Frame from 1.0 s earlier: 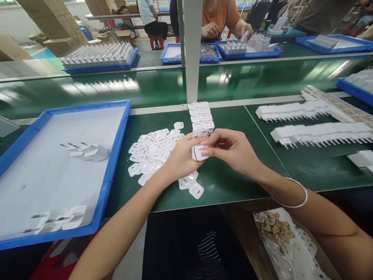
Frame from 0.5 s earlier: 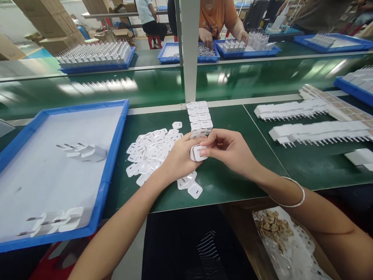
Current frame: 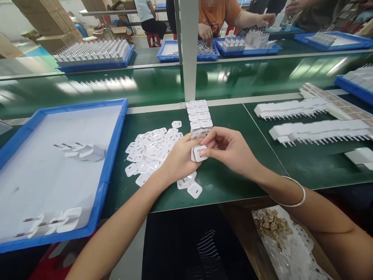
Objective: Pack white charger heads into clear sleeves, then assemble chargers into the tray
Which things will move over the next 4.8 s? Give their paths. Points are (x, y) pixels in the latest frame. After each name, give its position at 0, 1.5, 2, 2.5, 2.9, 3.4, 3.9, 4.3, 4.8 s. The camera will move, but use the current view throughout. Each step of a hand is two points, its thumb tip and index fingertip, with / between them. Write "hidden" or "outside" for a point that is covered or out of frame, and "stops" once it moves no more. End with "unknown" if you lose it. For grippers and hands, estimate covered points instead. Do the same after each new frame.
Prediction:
pair of white chargers: (196, 154) (136, 119) hidden hidden hidden (92, 133) stops
pair of white chargers: (361, 157) (361, 157) (361, 157) (364, 149) (270, 143) (269, 127) (220, 122) (188, 129) (174, 130)
small stack of white faceplates: (198, 135) hidden hidden (185, 81) (209, 131) (207, 132) (197, 136) (174, 120) (167, 122)
left hand: (204, 153)/(208, 154) (137, 129)/(140, 123) unknown
right hand: (200, 154)/(207, 149) (251, 117)/(249, 96) (337, 146)/(328, 138) (351, 150)/(357, 145) (267, 146)/(268, 140) (259, 130)/(277, 125) (212, 134)/(227, 107) (187, 145)/(197, 113) (189, 154)/(184, 119)

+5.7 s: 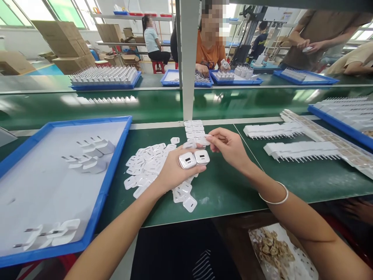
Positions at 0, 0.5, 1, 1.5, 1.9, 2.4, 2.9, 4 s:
pair of white chargers: (194, 159) (195, 160) (196, 161) (196, 162) (196, 162) (196, 162) (196, 162) (202, 171)
small stack of white faceplates: (190, 145) (190, 144) (190, 145) (191, 146) (192, 146) (192, 145) (191, 146) (198, 153)
white charger faceplate: (203, 140) (203, 157) (204, 159) (205, 160) (205, 159) (204, 159) (204, 159) (210, 170)
left hand: (207, 168)/(205, 156) (205, 167)/(205, 152) (206, 169)/(206, 154) (207, 171)/(206, 157) (208, 171)/(207, 156) (208, 170)/(207, 156) (207, 169)/(207, 156) (211, 179)/(210, 169)
right hand: (207, 138)/(208, 142) (204, 155)/(202, 155) (205, 159)/(204, 158) (206, 159)/(202, 156) (206, 160)/(203, 157) (204, 159)/(203, 157) (204, 159)/(205, 156) (200, 159)/(206, 152)

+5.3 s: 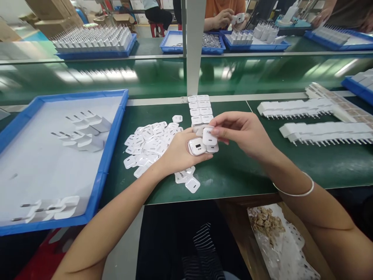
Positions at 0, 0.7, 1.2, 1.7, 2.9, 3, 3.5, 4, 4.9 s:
pair of white chargers: (203, 146) (199, 139) (205, 149) (205, 149) (206, 152) (206, 152) (207, 150) (202, 144) hidden
white charger faceplate: (212, 148) (207, 137) (216, 150) hidden hidden hidden (215, 148) (211, 141) hidden
white charger faceplate: (210, 136) (219, 122) (201, 149) (201, 149) (202, 152) (202, 152) (200, 150) (195, 145) hidden
left hand: (212, 156)/(212, 143) (212, 152)/(210, 135) (215, 158)/(215, 148) (214, 158)/(213, 150) (214, 157)/(217, 151) (215, 157)/(216, 152) (217, 160)/(217, 146) (216, 155)/(217, 137) unknown
right hand: (210, 130)/(210, 128) (217, 120)/(218, 117) (203, 143)/(204, 142) (202, 145)/(201, 145) (203, 147)/(203, 150) (203, 148)/(203, 150) (210, 133)/(209, 130) (206, 141)/(210, 125) (222, 114)/(213, 117)

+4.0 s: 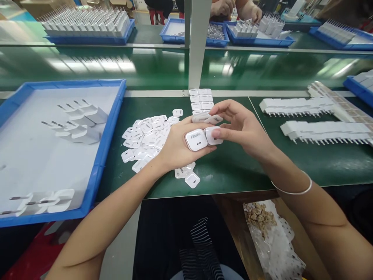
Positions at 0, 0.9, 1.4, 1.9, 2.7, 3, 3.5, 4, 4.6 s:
pair of white chargers: (205, 138) hidden hidden (29, 171) stops
pair of white chargers: (289, 130) (289, 130) (289, 130) (289, 130) (289, 130) (289, 130) (292, 122) (261, 119) (198, 113)
small stack of white faceplates: (202, 117) hidden hidden (44, 112) (231, 121) (230, 116) (220, 132) (217, 119) (188, 93)
right hand: (209, 135)/(213, 119) (225, 108)/(216, 111) (217, 115)/(212, 118) (218, 114)/(214, 118) (234, 122)/(228, 116) (244, 110)/(238, 114) (282, 122)/(303, 121) (250, 128)/(270, 110) (228, 105)/(225, 99)

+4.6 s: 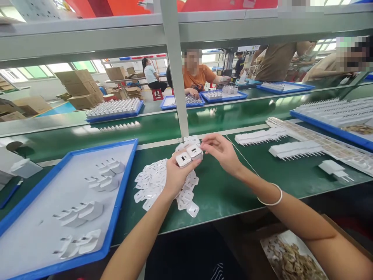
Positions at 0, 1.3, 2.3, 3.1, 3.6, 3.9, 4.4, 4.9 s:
pair of white chargers: (189, 156) (196, 163) (195, 168) (198, 161) (195, 161) (196, 163) (199, 163) (200, 164)
small stack of white faceplates: (182, 146) (189, 153) (190, 151) hidden hidden hidden (194, 153) (193, 151)
white charger faceplate: hidden hidden hidden hidden hidden hidden (205, 150) (205, 159)
left hand: (201, 160)/(195, 150) (208, 171)/(204, 151) (198, 156)/(201, 150) (209, 167)/(204, 151) (208, 167)/(204, 151) (210, 170)/(205, 157) (211, 171)/(206, 161) (208, 167)/(205, 155)
right hand: (203, 150)/(202, 146) (199, 167)/(197, 155) (198, 171)/(196, 160) (198, 172)/(198, 155) (202, 177)/(196, 141) (209, 147)/(201, 135) (206, 149)/(207, 149) (205, 159)/(205, 155)

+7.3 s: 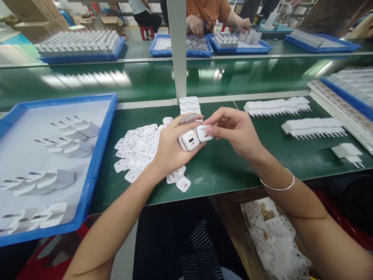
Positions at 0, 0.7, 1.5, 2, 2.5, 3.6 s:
pair of white chargers: (196, 138) (196, 142) (196, 140) (194, 142) (195, 143) (201, 145)
small stack of white faceplates: (189, 118) (186, 122) (192, 121) (192, 122) (192, 123) (197, 126)
white charger faceplate: (205, 132) (205, 137) (204, 137) hidden hidden (210, 142)
white charger faceplate: hidden hidden (213, 116) (195, 141) (195, 142) (195, 146)
left hand: (210, 143)/(209, 127) (212, 144)/(213, 128) (208, 147)/(209, 133) (208, 145)/(206, 141) (208, 145)/(205, 145) (212, 152)/(214, 136)
right hand: (203, 131)/(208, 129) (210, 126)/(208, 123) (216, 117)/(217, 115) (200, 142)/(199, 136) (199, 143)/(198, 138) (212, 126)/(218, 124)

